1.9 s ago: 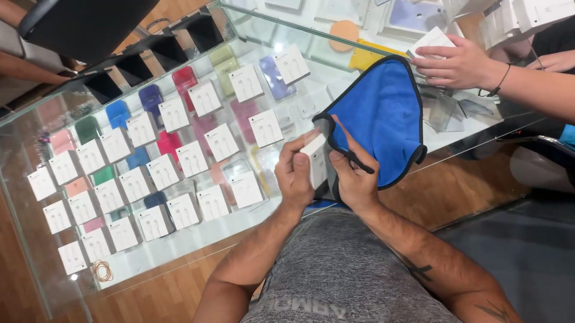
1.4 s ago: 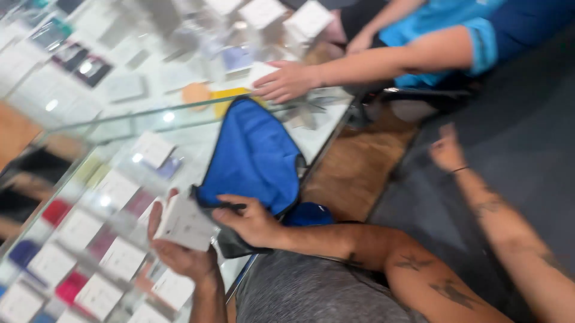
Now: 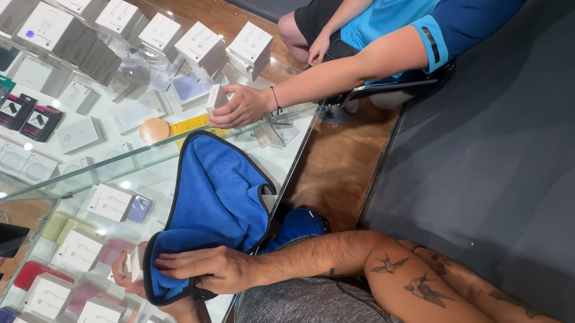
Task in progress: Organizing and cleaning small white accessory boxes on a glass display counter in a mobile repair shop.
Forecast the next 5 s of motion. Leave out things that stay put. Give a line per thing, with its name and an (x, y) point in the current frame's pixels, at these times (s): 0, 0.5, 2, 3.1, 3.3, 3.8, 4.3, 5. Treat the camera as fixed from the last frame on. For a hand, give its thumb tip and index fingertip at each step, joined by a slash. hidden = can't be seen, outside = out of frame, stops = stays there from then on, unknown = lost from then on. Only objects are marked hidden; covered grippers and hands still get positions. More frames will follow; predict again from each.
blue and gray microfiber cloth: (214, 205) (215, 197) (222, 207) (202, 221) (208, 217) (223, 204) (225, 202) (232, 203)
small white cable box: (136, 264) hidden (187, 274) (204, 256) (193, 248) (176, 216) (174, 206) (174, 206)
right hand: (191, 277)/(166, 272) (182, 255)/(162, 248) (208, 245)/(204, 255) (197, 269)/(197, 254) (195, 255)/(202, 238) (224, 225)/(235, 210) (228, 225)/(236, 215) (226, 235)/(231, 221)

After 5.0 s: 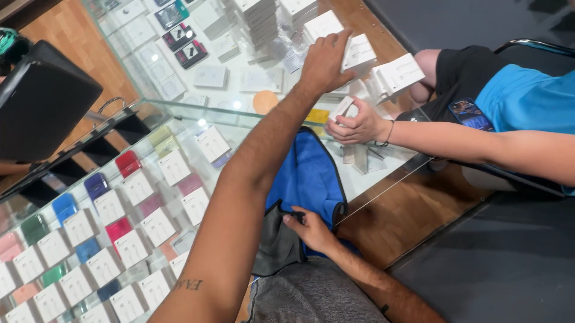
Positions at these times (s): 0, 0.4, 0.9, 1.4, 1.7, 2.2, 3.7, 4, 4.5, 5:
blue and gray microfiber cloth: (301, 193) (296, 192) (294, 190) (264, 214) (271, 209) (271, 209) (272, 201) (269, 203) (277, 195) (284, 191)
small white cable box: (357, 52) (347, 47) (200, 194) (219, 229) (246, 235) (242, 261) (225, 253) (226, 250) (236, 242) (224, 243)
left hand: (354, 71)/(349, 32) (342, 68)/(333, 25) (202, 200)/(176, 162) (198, 233)/(210, 199) (227, 234)/(246, 200) (212, 258)/(250, 207) (195, 266)/(203, 209) (241, 270)/(217, 224) (247, 242)/(203, 219) (239, 262)/(208, 232)
right hand: (285, 217)/(290, 206) (289, 214)/(295, 213) (313, 193)/(297, 190) (242, 268)/(228, 236) (249, 249)/(237, 222) (244, 251)/(242, 235) (270, 220)/(256, 225) (263, 223)/(249, 231) (261, 231)/(264, 219) (269, 232)/(268, 226)

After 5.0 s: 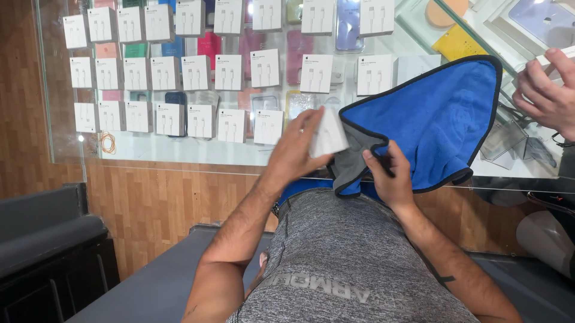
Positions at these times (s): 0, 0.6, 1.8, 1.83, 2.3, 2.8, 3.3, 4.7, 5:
blue and gray microfiber cloth: (418, 124) (431, 138) (438, 141) (440, 142) (435, 138) (421, 137) (442, 140) (474, 139) (468, 141)
small white cable box: (328, 133) (319, 129) hidden hidden hidden hidden (314, 131) stops
small white cable box: outside outside outside outside outside (400, 72) (370, 117) (416, 151) (411, 140)
left hand: (329, 159)/(323, 111) (310, 150)/(319, 112) outside outside outside (361, 69)/(373, 35) (345, 99)/(376, 66) (408, 154)/(429, 100) (394, 141)/(414, 87)
right hand: (368, 152)/(370, 146) (404, 157)/(419, 167) (404, 160)/(410, 164) (404, 160)/(411, 164) (415, 158)/(421, 164) (444, 154)/(439, 139) (369, 168)/(373, 141) (422, 143)/(426, 122) (412, 141)/(426, 111)

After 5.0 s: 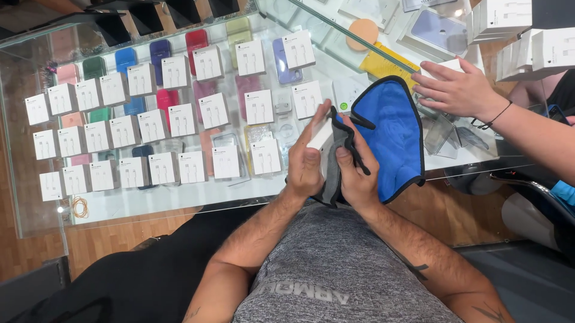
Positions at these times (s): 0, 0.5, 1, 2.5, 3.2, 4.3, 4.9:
blue and gray microfiber cloth: (382, 139) (377, 137) (377, 138) (380, 140) (366, 144) (372, 146) (386, 143)
small white cable box: (321, 146) (323, 139) (330, 143) (342, 146) (333, 49) (345, 39) (345, 39)
left hand: (310, 150)/(322, 104) (299, 131)/(302, 93) (323, 121)/(323, 116) (340, 130)/(335, 136) (327, 44)/(312, 32) (467, 22)/(471, 6) (488, 33)/outside
right hand: (338, 147)/(345, 121) (336, 151)/(345, 134) (346, 160)/(359, 138) (358, 160)/(371, 142) (362, 155)/(365, 145) (365, 161)/(367, 147) (371, 162)/(370, 147)

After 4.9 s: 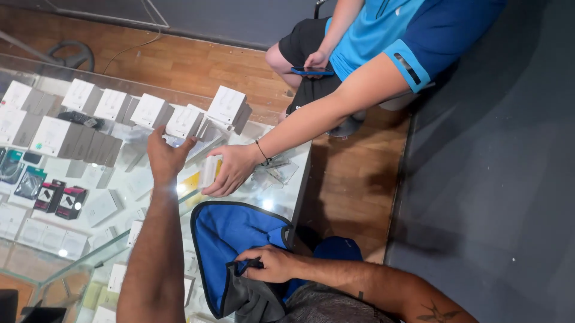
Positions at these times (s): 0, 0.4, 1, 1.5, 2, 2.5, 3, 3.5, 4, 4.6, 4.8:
blue and gray microfiber cloth: (238, 247) (240, 252) (231, 259) (208, 277) (203, 280) (191, 289) (198, 280) (222, 267) (227, 258) (234, 254) (235, 253)
small white cable box: (184, 122) (141, 182) (168, 316) (186, 311) outside outside outside outside (213, 322) (198, 318) (201, 309)
left hand: (194, 136)/(171, 128) (154, 200)/(121, 186) outside/(141, 317) outside/(174, 293) outside/(174, 298) outside/(190, 299) outside/(196, 300) outside/(201, 308) outside/(202, 308) outside/(181, 317) outside/(180, 312)
right hand: (244, 271)/(235, 261) (244, 267)/(236, 259) (239, 243)/(232, 253) (219, 322)/(198, 303) outside/(197, 304) (200, 322)/(190, 307) (206, 304)/(208, 288) (210, 318)/(203, 301) (219, 305)/(206, 289) (221, 304)/(209, 279) (222, 288)/(214, 275)

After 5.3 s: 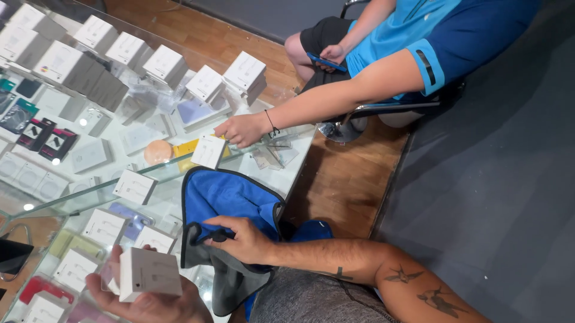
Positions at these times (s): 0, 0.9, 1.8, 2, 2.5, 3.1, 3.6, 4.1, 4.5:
blue and gray microfiber cloth: (229, 224) (228, 231) (231, 224) (227, 218) (191, 227) (207, 214) (206, 219) (214, 219) (219, 223)
small white cable box: (150, 274) (199, 267) (206, 253) (197, 253) (207, 268) (202, 258) (173, 256) (159, 254) (155, 245)
left hand: (144, 287)/(95, 277) (185, 273)/(177, 253) (197, 262)/(190, 235) (175, 260)/(182, 230) (170, 255)/(178, 234) (184, 262)/(186, 245) (155, 271)/(145, 241) (149, 267)/(122, 248) (184, 242)/(122, 249)
right hand: (208, 245)/(201, 226) (231, 227)/(246, 214) (259, 190)/(235, 198) (240, 214)/(235, 196) (194, 263)/(180, 248) (197, 238)/(193, 231) (203, 237)/(194, 229) (211, 229)/(202, 225) (229, 219)/(222, 217)

